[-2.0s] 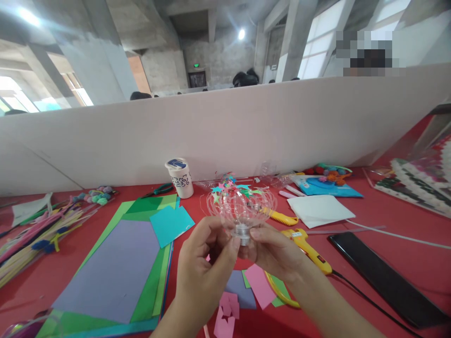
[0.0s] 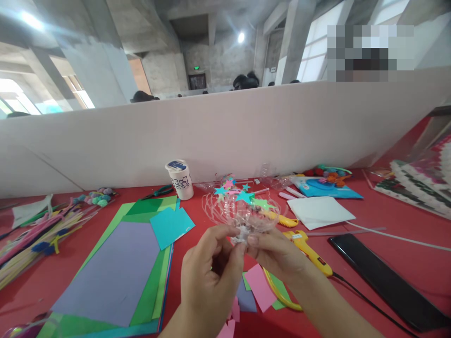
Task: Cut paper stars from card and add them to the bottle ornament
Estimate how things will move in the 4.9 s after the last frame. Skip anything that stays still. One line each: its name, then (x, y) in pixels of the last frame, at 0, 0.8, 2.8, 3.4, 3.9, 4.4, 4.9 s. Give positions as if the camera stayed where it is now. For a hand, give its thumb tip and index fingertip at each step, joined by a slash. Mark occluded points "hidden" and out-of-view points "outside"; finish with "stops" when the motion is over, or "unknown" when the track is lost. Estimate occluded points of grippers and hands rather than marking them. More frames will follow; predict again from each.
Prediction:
clear plastic bottle ornament with paper stars: (239, 210) (240, 212) (238, 242) (238, 242) (237, 229) (236, 226) (231, 203)
left hand: (236, 242)/(240, 237) (235, 239)/(237, 242) (196, 218)/(223, 211) (188, 217)/(217, 206) (244, 238)/(236, 235) (232, 247)/(224, 239) (240, 230)/(237, 219)
right hand: (246, 239)/(239, 233) (243, 244)/(239, 233) (238, 243)/(231, 224) (240, 241)/(228, 219) (241, 229)/(235, 215) (241, 226)/(239, 221) (238, 226)/(237, 216)

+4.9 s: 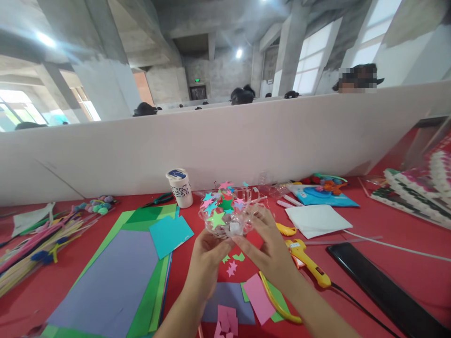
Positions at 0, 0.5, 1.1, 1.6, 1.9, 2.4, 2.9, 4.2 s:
clear plastic bottle ornament with paper stars: (228, 212) (225, 210) (228, 227) (231, 277) (232, 292) (237, 299) (218, 268) (244, 225)
left hand: (237, 239)/(234, 227) (232, 232)/(226, 224) (239, 248)/(236, 241) unknown
right hand: (235, 234)/(234, 225) (246, 240)/(243, 237) (240, 245)/(239, 242) (257, 273)/(246, 261) (251, 298)/(245, 276) (257, 307)/(248, 278) (261, 284)/(253, 256) (267, 238)/(263, 241)

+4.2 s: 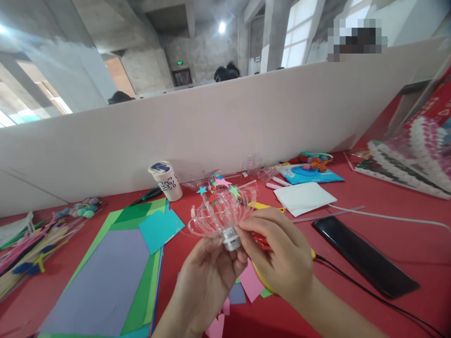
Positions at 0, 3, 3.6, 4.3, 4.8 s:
clear plastic bottle ornament with paper stars: (221, 215) (208, 232) (215, 215) (215, 220) (220, 220)
left hand: (225, 238)/(234, 235) (210, 242)/(198, 245) (222, 236)/(226, 225) (222, 235)/(227, 225) (220, 234)/(230, 234)
right hand: (244, 226)/(238, 230) (248, 227)/(243, 233) (243, 233)/(234, 234) (240, 238)/(232, 225) (240, 239)/(237, 240)

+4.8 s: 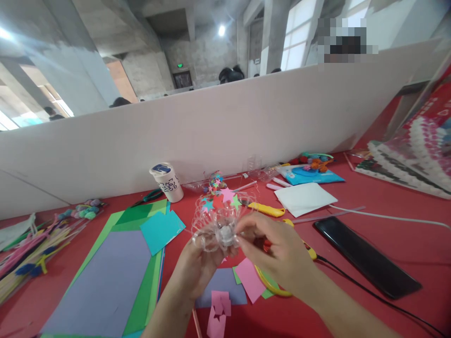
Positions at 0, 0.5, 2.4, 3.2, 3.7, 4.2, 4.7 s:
clear plastic bottle ornament with paper stars: (221, 221) (220, 218) (203, 224) (221, 217) (216, 221) (216, 218) (219, 218)
left hand: (221, 235)/(231, 234) (226, 241)/(234, 239) (200, 237)/(201, 234) (235, 234)/(234, 231) (237, 237)/(235, 225) (233, 236)/(231, 227) (237, 240)/(230, 229)
right hand: (241, 239)/(239, 240) (238, 236)/(235, 244) (236, 225)/(231, 224) (235, 227)/(251, 232) (233, 229)/(245, 228) (234, 235)/(242, 227) (232, 233)/(241, 230)

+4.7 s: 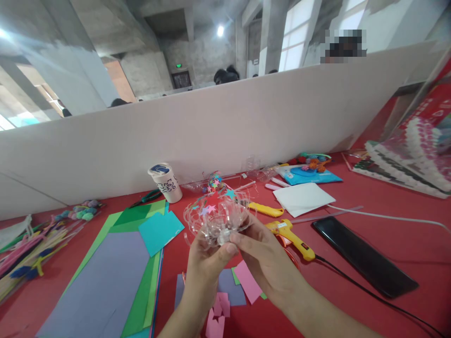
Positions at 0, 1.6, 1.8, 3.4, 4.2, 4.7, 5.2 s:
clear plastic bottle ornament with paper stars: (217, 219) (215, 227) (208, 221) (201, 226) (218, 228) (213, 233) (209, 231)
left hand: (236, 240)/(228, 229) (204, 229)/(198, 229) (207, 231)/(195, 224) (208, 224)/(204, 216) (237, 246)/(238, 231) (216, 241)/(210, 223) (199, 231)/(193, 221)
right hand: (230, 234)/(239, 230) (245, 228)/(242, 217) (249, 221)/(251, 219) (250, 235)/(234, 208) (248, 231)/(234, 222) (238, 248)/(232, 245) (280, 215)/(268, 227)

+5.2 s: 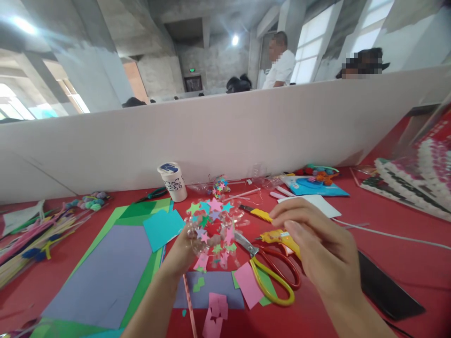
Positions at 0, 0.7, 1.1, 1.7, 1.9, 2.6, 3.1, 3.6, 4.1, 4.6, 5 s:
clear plastic bottle ornament with paper stars: (214, 232) (219, 253) (223, 257) (220, 256) (222, 256) (222, 256) (220, 268) (216, 264) (222, 271) stops
left hand: (204, 230)/(199, 221) (221, 266)/(215, 247) (221, 267)/(219, 247) (223, 267)/(219, 250) (223, 267)/(219, 250) (225, 269)/(216, 268) (221, 285)/(218, 254) (218, 283)/(216, 267) (228, 294)/(222, 268) (229, 294)/(221, 259) (226, 295)/(218, 261)
right hand: (288, 220)/(276, 231) (238, 245)/(231, 239) (239, 257)/(234, 244) (249, 256)/(239, 246) (250, 256)/(240, 243) (251, 252)/(240, 248) (240, 266)/(237, 257) (251, 275)/(246, 256) (230, 308)/(216, 319) (229, 303)/(224, 303) (230, 311)/(224, 313)

